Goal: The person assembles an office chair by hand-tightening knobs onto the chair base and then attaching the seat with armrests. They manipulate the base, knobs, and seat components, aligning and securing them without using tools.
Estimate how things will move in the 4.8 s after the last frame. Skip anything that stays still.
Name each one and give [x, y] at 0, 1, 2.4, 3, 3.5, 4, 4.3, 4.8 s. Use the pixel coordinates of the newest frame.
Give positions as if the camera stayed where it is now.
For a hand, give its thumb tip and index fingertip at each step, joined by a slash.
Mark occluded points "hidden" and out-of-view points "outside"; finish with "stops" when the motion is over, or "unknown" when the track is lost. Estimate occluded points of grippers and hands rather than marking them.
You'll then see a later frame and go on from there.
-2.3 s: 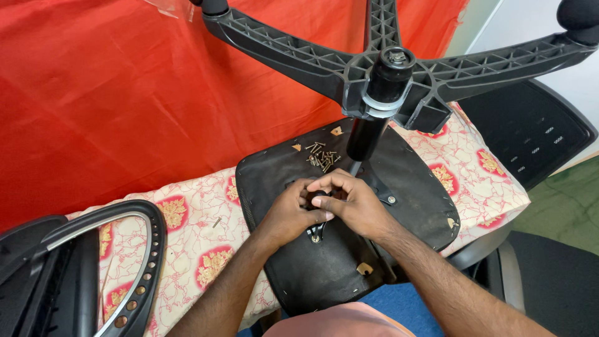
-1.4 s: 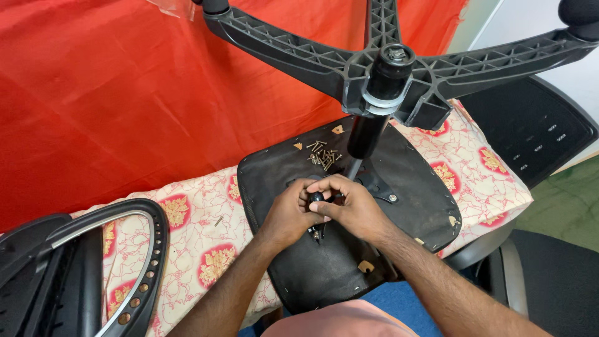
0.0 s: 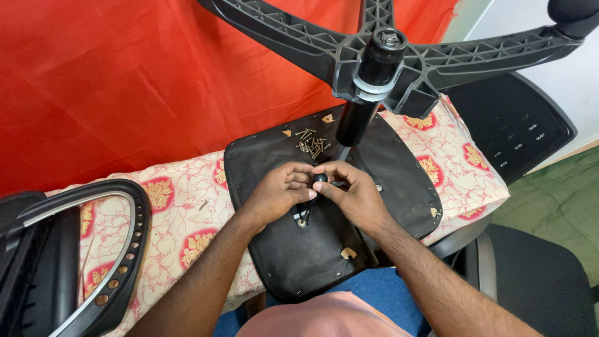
left hand: [313, 194]/[313, 170] [311, 199]/[310, 171] [316, 196]/[318, 170] [323, 204]/[320, 178] [319, 196]/[323, 167] stops

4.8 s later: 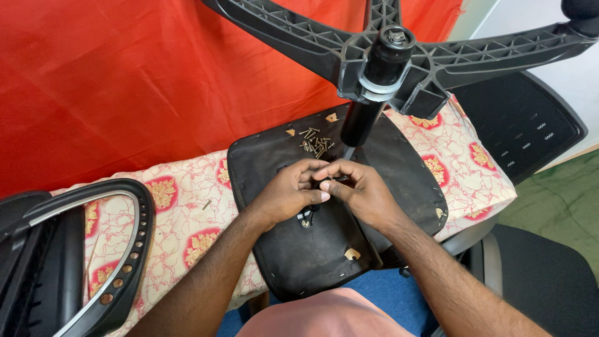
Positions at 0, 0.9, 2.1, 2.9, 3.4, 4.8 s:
left hand: [325, 195]/[328, 167] [325, 196]/[327, 168] [326, 196]/[328, 167] [327, 202]/[327, 173] stops

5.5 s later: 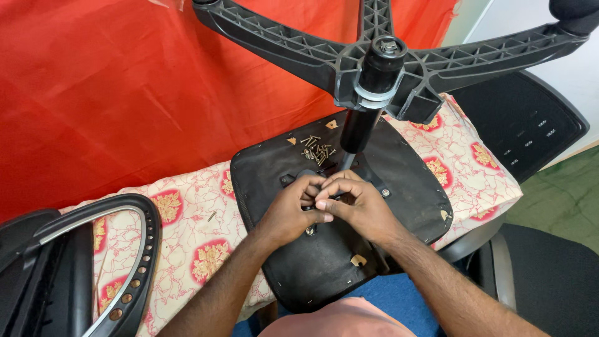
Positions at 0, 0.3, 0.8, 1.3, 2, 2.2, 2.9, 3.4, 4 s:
left hand: [329, 219]/[328, 188] [326, 218]/[328, 183] [326, 217]/[323, 186] [323, 215]/[323, 183] [325, 214]/[324, 182] [323, 213]/[325, 177] [318, 209]/[324, 176] [323, 214]/[324, 175] [322, 213]/[323, 180]
right hand: [321, 204]/[320, 198] [324, 205]/[319, 194] [317, 208]/[320, 195] [321, 205]/[318, 189] [318, 208]/[319, 192] [320, 203]/[315, 191] stops

